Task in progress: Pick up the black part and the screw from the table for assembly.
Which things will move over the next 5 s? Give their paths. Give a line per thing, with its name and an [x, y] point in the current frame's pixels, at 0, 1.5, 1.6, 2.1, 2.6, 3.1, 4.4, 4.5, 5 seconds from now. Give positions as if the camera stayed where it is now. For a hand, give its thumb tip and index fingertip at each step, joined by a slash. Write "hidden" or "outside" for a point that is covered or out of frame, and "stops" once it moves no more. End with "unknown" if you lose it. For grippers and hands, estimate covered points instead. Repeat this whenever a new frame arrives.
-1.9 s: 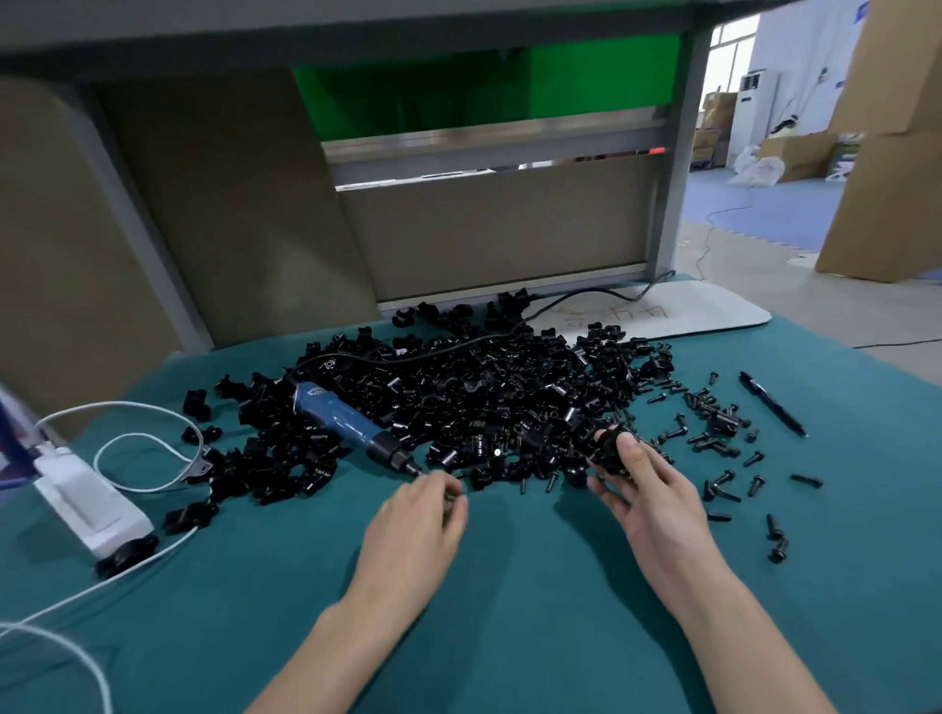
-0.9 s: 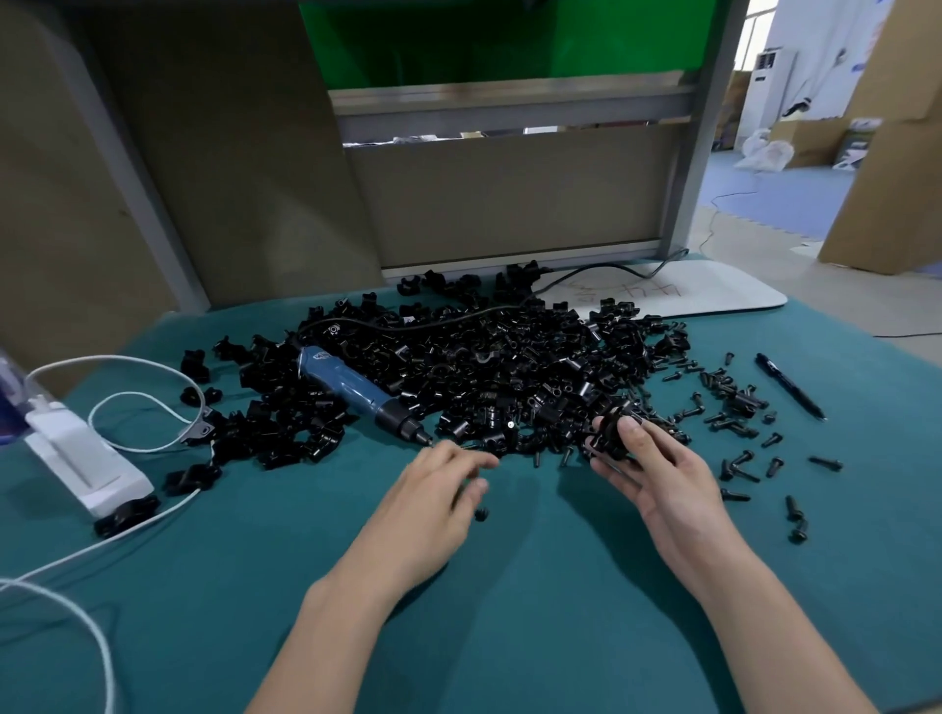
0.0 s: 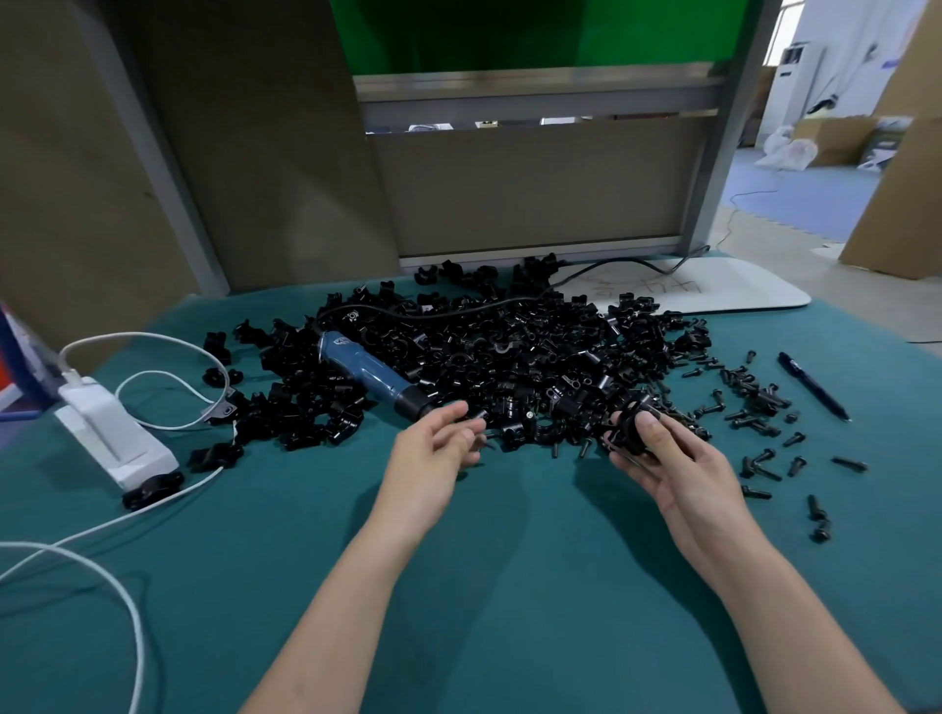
black clamp part: [633, 430] [622, 436] [623, 436] [624, 435] [626, 433] [770, 430] [689, 438] [657, 442] [615, 459]
left hand: [461, 431]/[467, 404] [423, 410]/[418, 388] [346, 414]/[343, 399] [463, 429]/[469, 424] [410, 418]/[410, 458] [635, 496]/[625, 458] [637, 381]/[649, 377] [590, 404]/[614, 393] [569, 441]/[585, 431]
right hand: [646, 418]/[627, 410] [637, 422]/[620, 410] [638, 423]/[621, 411] [637, 424]/[621, 412] [638, 421]/[623, 407] [796, 417]/[766, 413] [681, 418]/[681, 407] [651, 427]/[641, 409] [600, 455]/[590, 432]

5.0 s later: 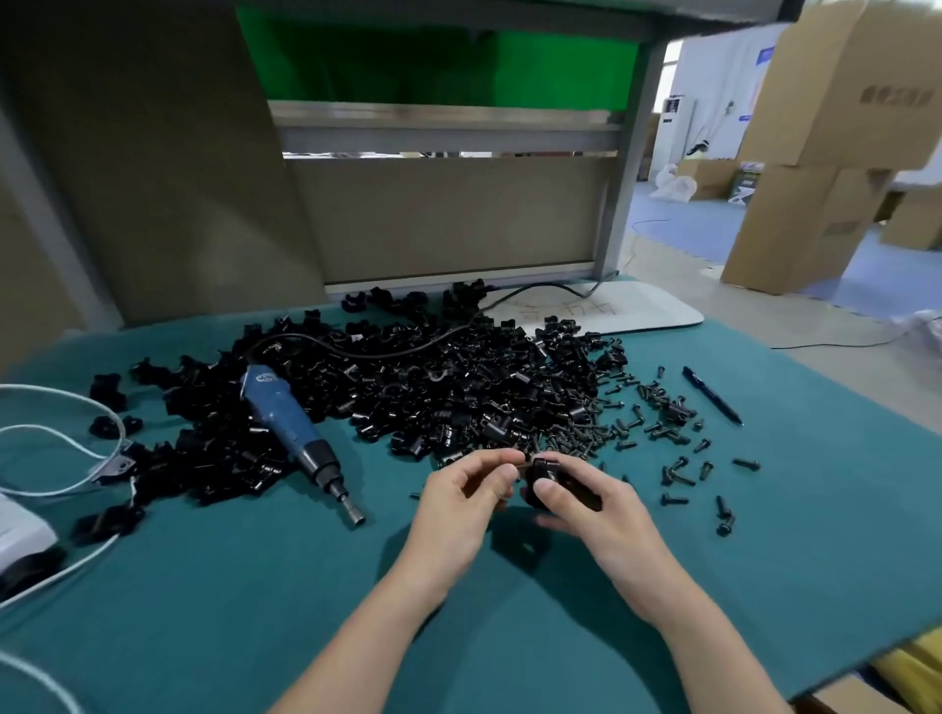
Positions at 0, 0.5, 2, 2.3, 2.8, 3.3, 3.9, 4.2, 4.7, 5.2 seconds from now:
black clamp part: [552, 483] [547, 490] [556, 480] [622, 454] [559, 483] [553, 492] stops
left hand: [508, 468]/[523, 457] [520, 475]/[520, 464] [506, 455]/[523, 470] [514, 472]/[513, 458] [527, 466]/[535, 452] [511, 472]/[531, 470] [521, 457]/[514, 496] [526, 463]/[526, 487] [520, 462]/[528, 482] [519, 472]/[527, 468]
right hand: [538, 480]/[527, 457] [527, 492]/[517, 466] [553, 474]/[538, 455] [633, 439]/[606, 436] [548, 479]/[539, 454] [536, 490]/[528, 465] stops

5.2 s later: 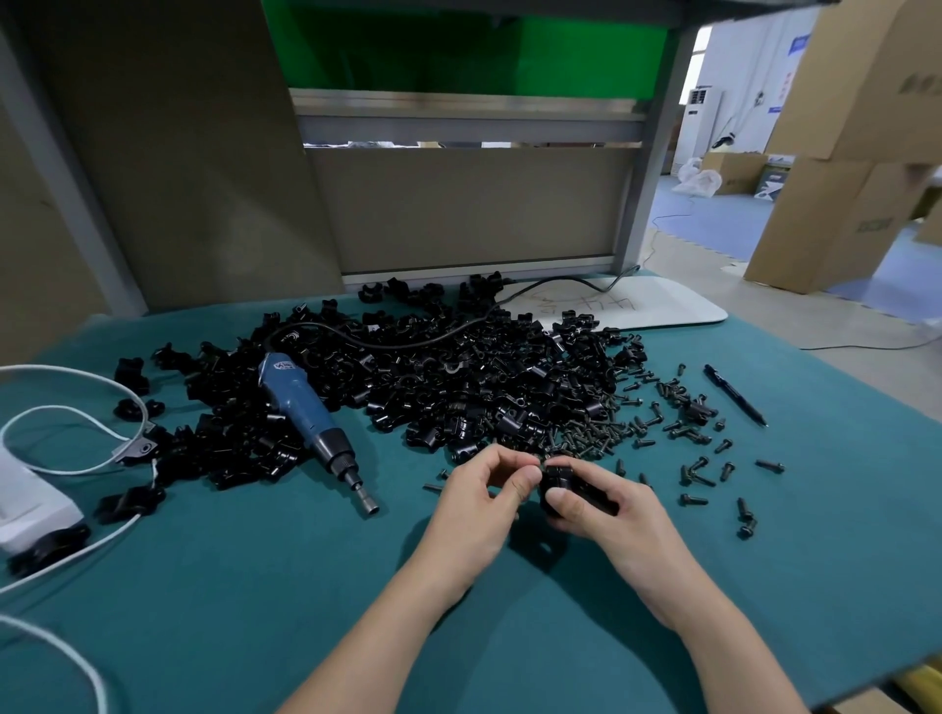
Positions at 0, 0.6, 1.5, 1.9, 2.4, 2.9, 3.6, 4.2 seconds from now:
black clamp part: [568, 490] [566, 493] [564, 493] [659, 449] [673, 459] [667, 459] [688, 463] [692, 462]
left hand: [534, 466]/[543, 463] [536, 468]/[536, 479] [534, 462]/[544, 478] [543, 457]/[548, 467] [549, 423]/[579, 412] [574, 423]/[566, 422] [607, 434]/[590, 422] [574, 421]/[581, 409]
right hand: [552, 491]/[540, 464] [547, 495]/[536, 465] [548, 494]/[536, 466] [675, 430]/[639, 425] [689, 433]/[656, 427] [686, 432]/[651, 426] [705, 436]/[681, 432] [708, 438]/[686, 433]

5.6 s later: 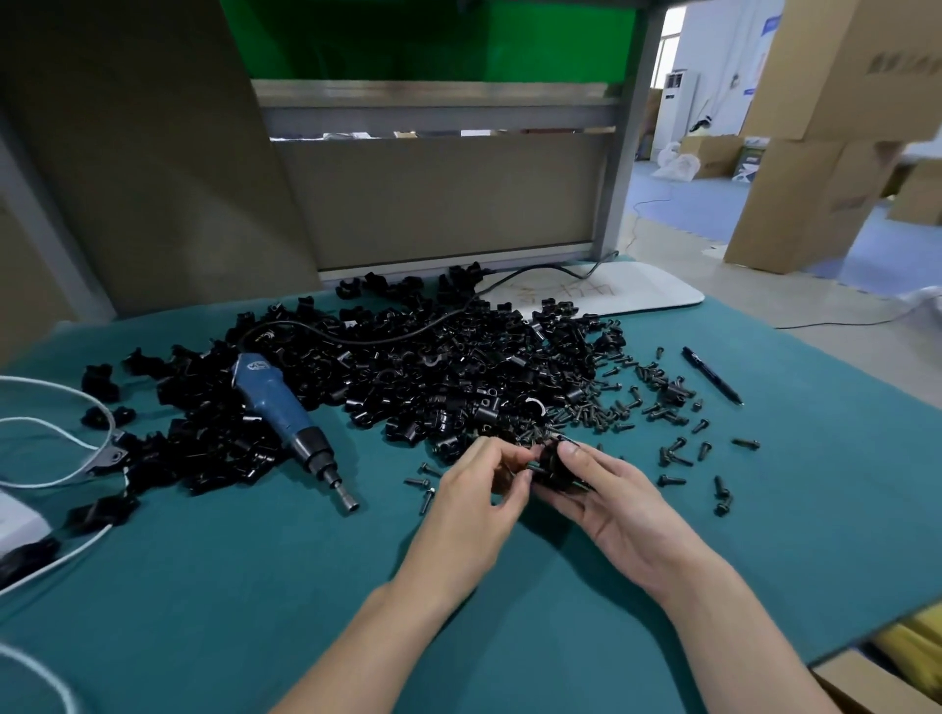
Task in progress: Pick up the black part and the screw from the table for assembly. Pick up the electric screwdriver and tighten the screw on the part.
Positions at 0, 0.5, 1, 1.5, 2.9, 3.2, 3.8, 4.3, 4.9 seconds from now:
blue electric screwdriver: [284, 417] [284, 417] [284, 417] [284, 417] [287, 419] [317, 383] [321, 318] [333, 338] [338, 355]
black clamp part: [558, 465] [553, 473] [556, 472] [555, 471] [469, 438] [488, 431] stops
small dark screw: [530, 467] [513, 477] [497, 486] [495, 491] hidden [443, 435] hidden hidden hidden
left hand: [530, 471]/[537, 464] [542, 467]/[525, 494] [532, 478]/[538, 469] [534, 477]/[535, 466] [316, 393]/[260, 417] [326, 356]/[322, 366] [341, 286]/[337, 302] [350, 308]/[347, 322] [360, 331]/[359, 343]
right hand: [559, 445]/[527, 447] [548, 455]/[523, 453] [550, 453]/[525, 451] [547, 453]/[526, 445] [469, 411]/[439, 420] [487, 403]/[461, 410] [485, 411]/[471, 409] stops

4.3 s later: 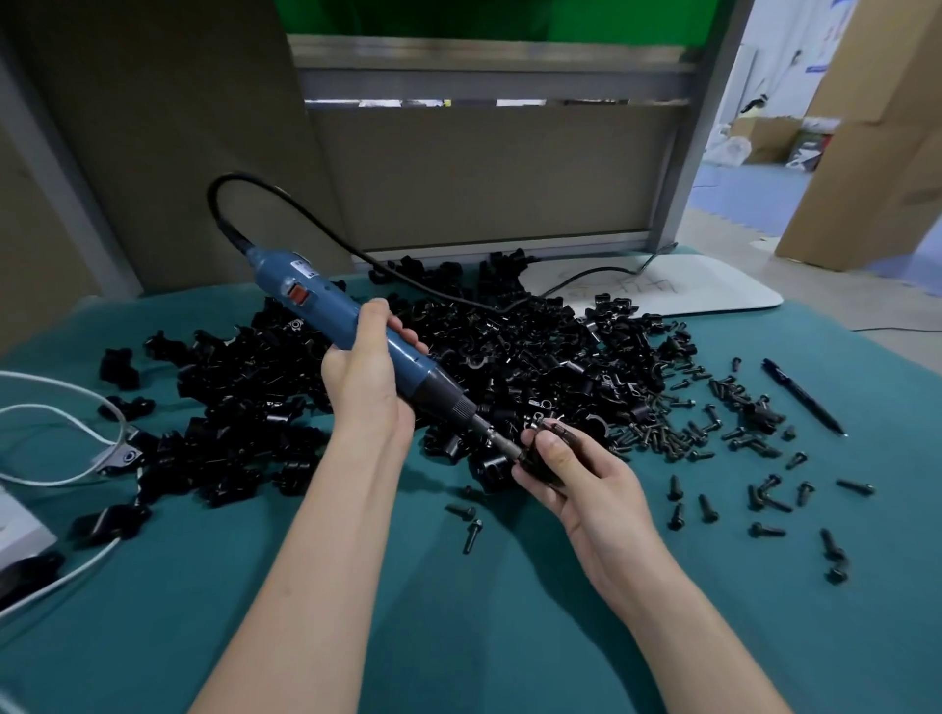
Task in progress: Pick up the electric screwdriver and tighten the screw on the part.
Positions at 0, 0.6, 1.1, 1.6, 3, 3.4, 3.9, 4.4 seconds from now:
blue electric screwdriver: [371, 339] [375, 358] [376, 353] [382, 362] [396, 355] stops
black clamp part: [548, 456] [557, 454] [555, 459] [556, 465] [566, 468] [567, 468] [567, 468] [558, 468]
left hand: [392, 303]/[387, 320] [401, 329]/[400, 345] [406, 320]/[400, 335] [411, 328]/[402, 341] [423, 319]/[408, 326] [426, 322]/[410, 325] [426, 327]/[409, 334] [426, 332]/[410, 339]
right hand: [544, 438]/[528, 430] [544, 437]/[533, 426] [552, 440]/[530, 437] [549, 438]/[530, 441] [560, 435]/[534, 445] [563, 433]/[536, 445] [560, 434]/[536, 443] [555, 436]/[536, 451]

